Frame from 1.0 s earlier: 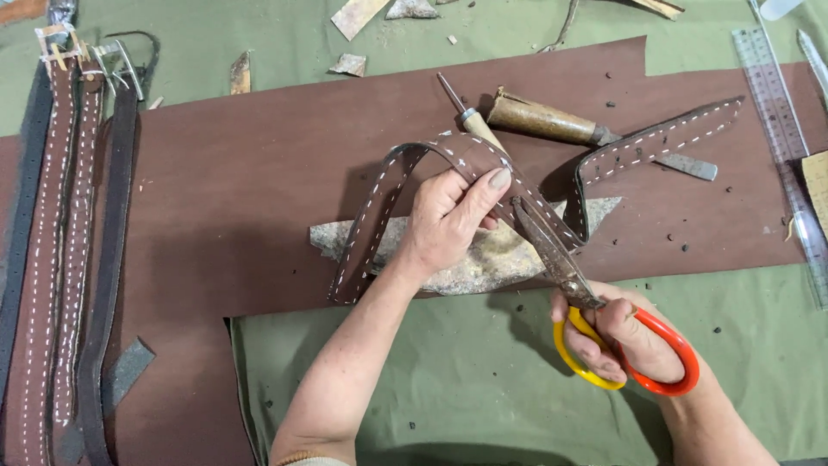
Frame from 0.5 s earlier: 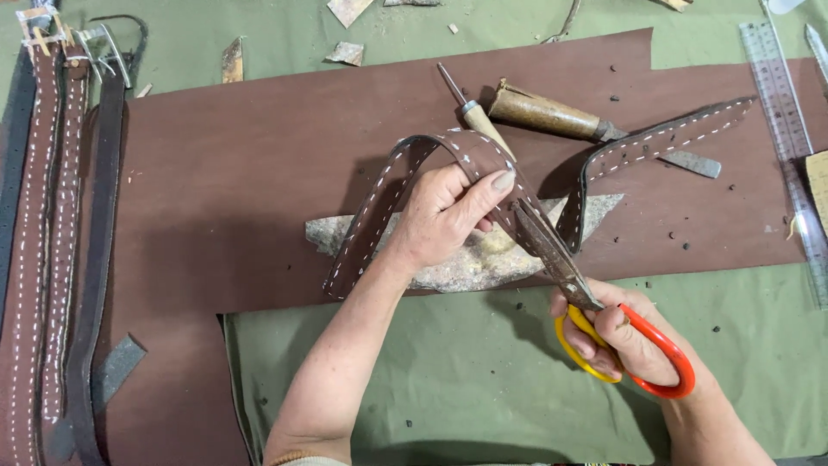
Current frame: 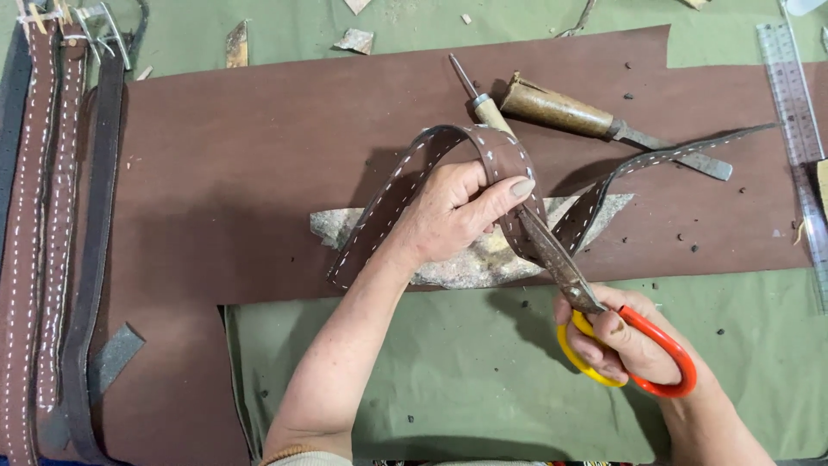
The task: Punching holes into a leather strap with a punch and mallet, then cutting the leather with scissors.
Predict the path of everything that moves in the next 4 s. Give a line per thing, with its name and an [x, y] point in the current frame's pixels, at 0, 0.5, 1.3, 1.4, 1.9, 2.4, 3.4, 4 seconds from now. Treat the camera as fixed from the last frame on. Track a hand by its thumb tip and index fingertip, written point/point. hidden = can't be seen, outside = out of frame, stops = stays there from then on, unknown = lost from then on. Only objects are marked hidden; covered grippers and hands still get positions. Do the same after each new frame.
brown stitched leather strap without buckle: [515, 175] [505, 186] [502, 189] [503, 190] [506, 191] [517, 222] [496, 191] [502, 169]
scissors with red and yellow handles: [589, 306] [570, 285] [560, 298] [557, 301] [578, 306] [593, 329] [598, 300] [646, 221]
left hand: [526, 181]/[500, 209] [503, 221]/[512, 246] [534, 272]/[570, 268] [534, 277]/[568, 272] [542, 277]/[565, 271] [506, 211]/[504, 238] [482, 198]/[502, 213] [463, 187]/[481, 196]
right hand: [606, 316]/[557, 324] [593, 284]/[544, 311] [589, 292]/[557, 262] [582, 301]/[556, 263] [582, 321]/[553, 334] [600, 345]/[557, 348] [575, 319]/[595, 282] [675, 210]/[679, 228]

